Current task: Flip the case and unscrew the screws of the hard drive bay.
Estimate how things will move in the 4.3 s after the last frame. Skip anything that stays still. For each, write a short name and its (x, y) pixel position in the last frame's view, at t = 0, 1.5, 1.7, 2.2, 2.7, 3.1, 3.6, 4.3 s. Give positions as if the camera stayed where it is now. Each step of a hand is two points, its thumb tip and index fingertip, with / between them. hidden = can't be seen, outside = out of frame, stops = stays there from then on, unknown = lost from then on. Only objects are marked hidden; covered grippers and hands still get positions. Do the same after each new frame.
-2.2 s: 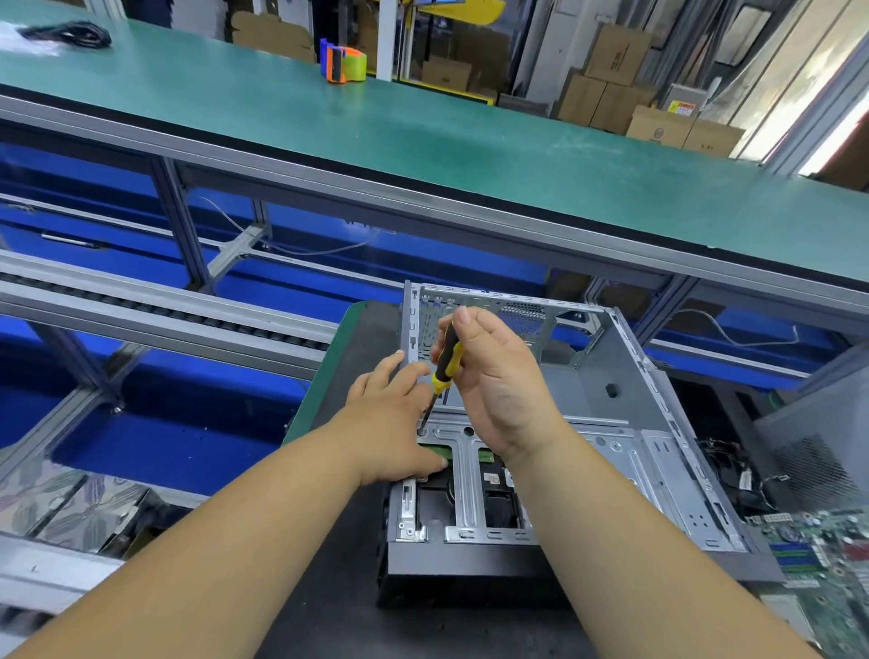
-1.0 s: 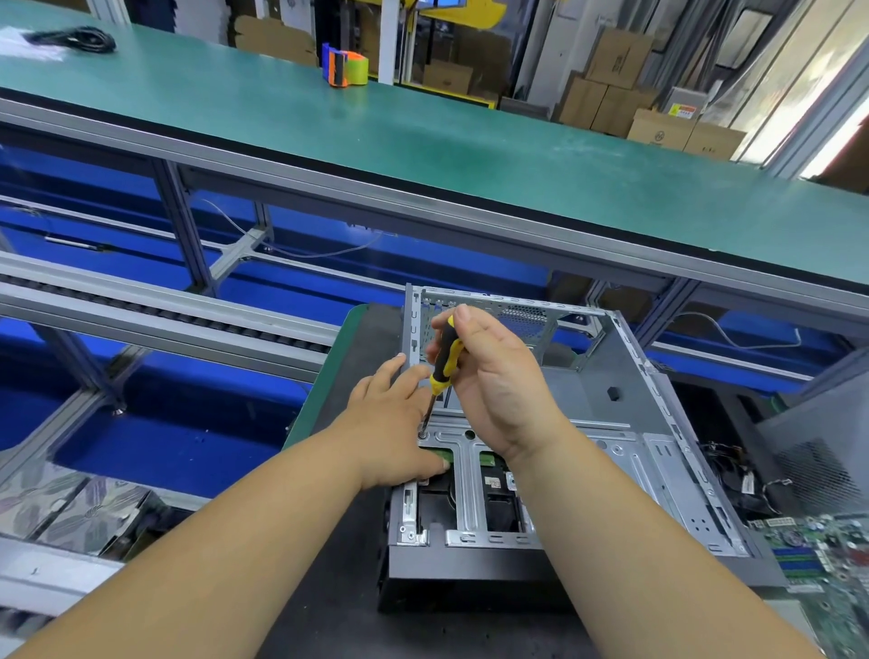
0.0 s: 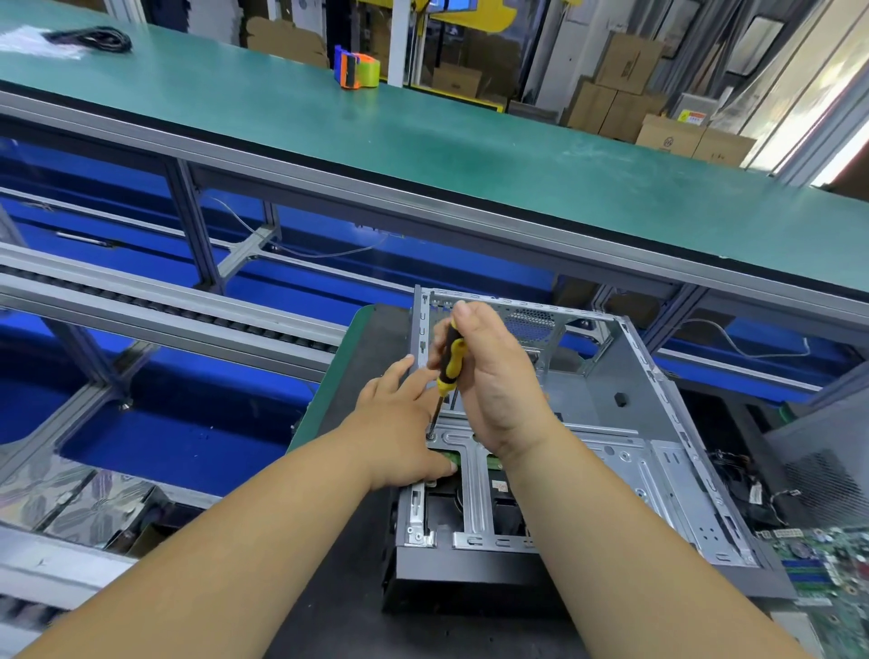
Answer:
yellow and black screwdriver: (447, 379) (455, 380) (455, 382) (515, 378) outside outside outside outside
left hand: (457, 461)/(442, 383) (442, 445)/(436, 422) (440, 442)/(436, 419) (455, 427)/(450, 418) (663, 490)/(671, 505) outside/(843, 608) (803, 617)/(776, 588) outside/(861, 601)
right hand: (454, 311)/(447, 335) (459, 368)/(439, 324) (440, 367)/(435, 325) (499, 349)/(507, 311) (831, 417)/(846, 423) outside (857, 657)/outside outside

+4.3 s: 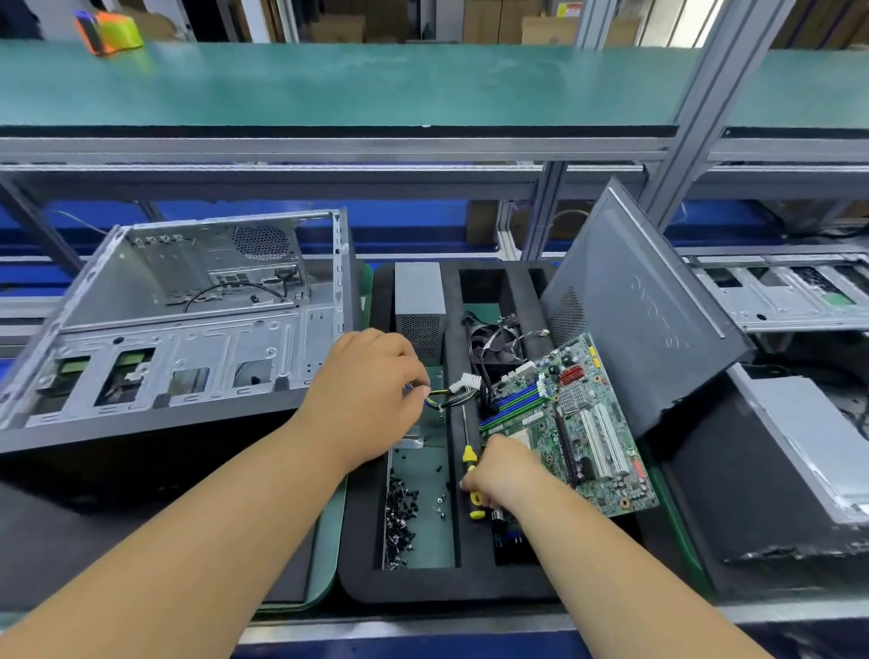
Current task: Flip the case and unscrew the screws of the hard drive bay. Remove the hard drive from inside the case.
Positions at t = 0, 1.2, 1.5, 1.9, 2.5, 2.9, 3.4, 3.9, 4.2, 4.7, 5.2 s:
hard drive with green circuit board: (102, 380) (102, 380) (103, 375) (112, 354) (112, 326) (131, 288) (168, 206) (316, 242) (409, 260) (448, 319) (434, 358)
left hand: (426, 382)/(431, 385) (87, 331)/(97, 281) (75, 372)/(120, 314) (90, 347)/(123, 304) (76, 286)/(98, 259) (80, 268)/(92, 239) (122, 220)/(142, 228) (266, 258)/(273, 257) (330, 265)/(337, 257) (366, 285)/(377, 273) (347, 293)/(361, 281)
right hand: (465, 483)/(483, 483) (135, 276)/(151, 282) (127, 370)/(140, 326) (133, 359)/(143, 314) (162, 324)/(146, 326) (202, 272)/(191, 279) (264, 204)/(250, 204) (381, 232)/(366, 230) (453, 243)/(448, 245) (461, 310)/(478, 310) (441, 349)/(456, 347)

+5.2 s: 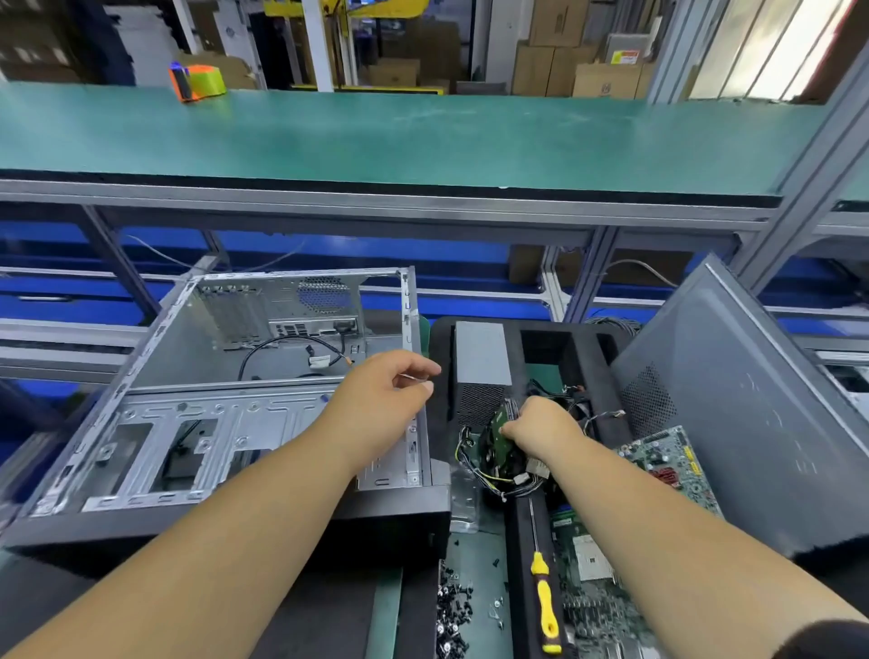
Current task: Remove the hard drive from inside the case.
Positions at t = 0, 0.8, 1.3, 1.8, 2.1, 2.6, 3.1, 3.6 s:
open metal computer case: (258, 410) (258, 410) (278, 407) (266, 394) (243, 312) (243, 283) (243, 294) (240, 294)
left hand: (425, 380)/(441, 367) (209, 360)/(215, 339) (168, 347)/(156, 371) (131, 379)/(139, 377) (120, 307)/(130, 290) (118, 329)/(105, 286) (111, 358)/(99, 314) (97, 366)/(116, 354)
right hand: (508, 429)/(528, 431) (387, 355)/(425, 373) (380, 342)/(426, 357) (407, 362)/(402, 361) (393, 326)/(394, 311) (374, 323)/(380, 299) (370, 357)/(377, 341) (331, 384)/(373, 357)

